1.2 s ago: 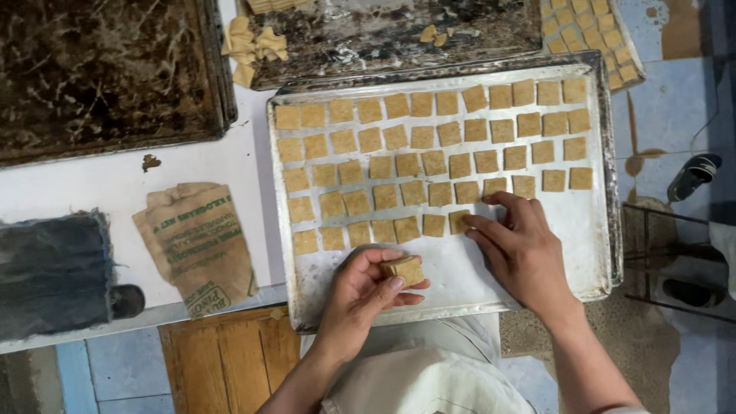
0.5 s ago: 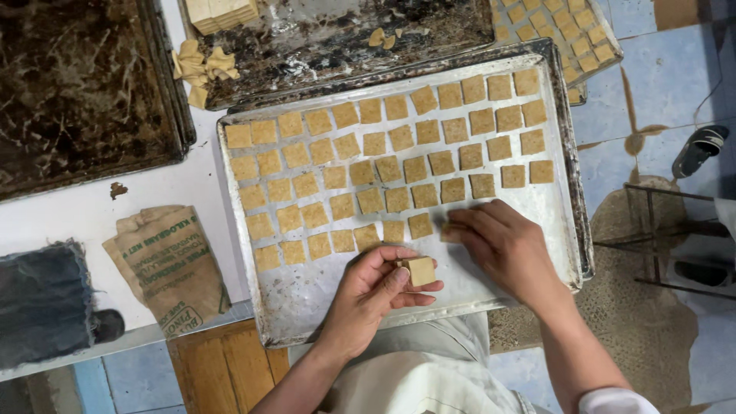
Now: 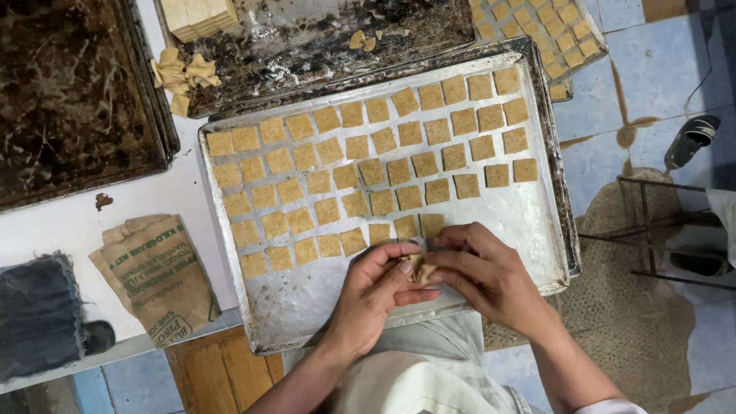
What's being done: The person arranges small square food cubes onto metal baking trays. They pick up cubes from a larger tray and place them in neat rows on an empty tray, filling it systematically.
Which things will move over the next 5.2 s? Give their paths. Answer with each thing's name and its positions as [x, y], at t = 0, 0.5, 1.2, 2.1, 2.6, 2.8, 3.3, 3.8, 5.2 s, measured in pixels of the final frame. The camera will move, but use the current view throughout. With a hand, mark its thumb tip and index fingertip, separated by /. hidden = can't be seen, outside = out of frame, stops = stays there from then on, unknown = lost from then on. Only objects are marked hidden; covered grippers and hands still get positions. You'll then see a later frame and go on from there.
square dough piece: [427, 271] [455, 218] stops
square dough piece: hidden hidden [484, 259] [511, 208] stops
small stack of dough squares: [411, 268] [428, 268] [455, 258] [481, 262] [514, 248] [520, 243] [515, 237] stops
left hand: [408, 263]/[421, 252] [421, 274]/[428, 254] [465, 266]/[465, 246] [465, 267]/[469, 257] [495, 304]/[495, 299] [503, 314]/[505, 309] [481, 305]/[486, 278] [236, 16]/outside [295, 291]/[304, 272]
right hand: [439, 276]/[431, 257] [469, 229]/[461, 214] [493, 267]/[485, 243] [547, 230]/[543, 208] [519, 260]/[516, 238] [550, 253]/[541, 228] [543, 252]/[546, 229] [525, 269]/[533, 246] [315, 323]/[309, 316]

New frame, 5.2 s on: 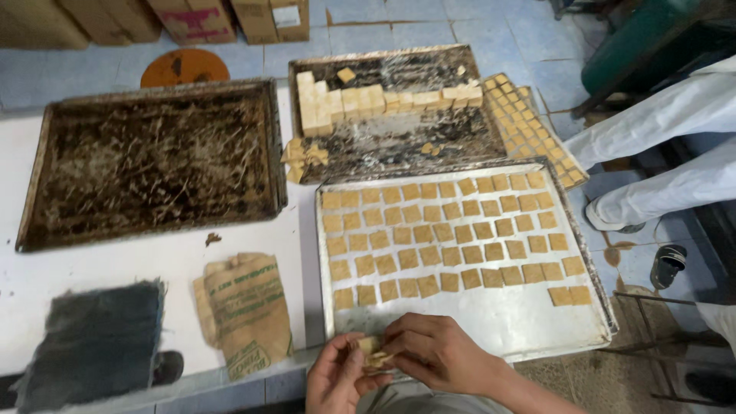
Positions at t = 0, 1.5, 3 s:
small stack of dough squares: [371, 351] [363, 368] [412, 370]
square dough piece: hidden [376, 374] [392, 333]
left hand: [354, 350]/[361, 335] [365, 377]/[370, 356] [405, 375]/[406, 371]
right hand: [396, 363]/[393, 354] [383, 376]/[375, 359] [448, 345]/[438, 327]

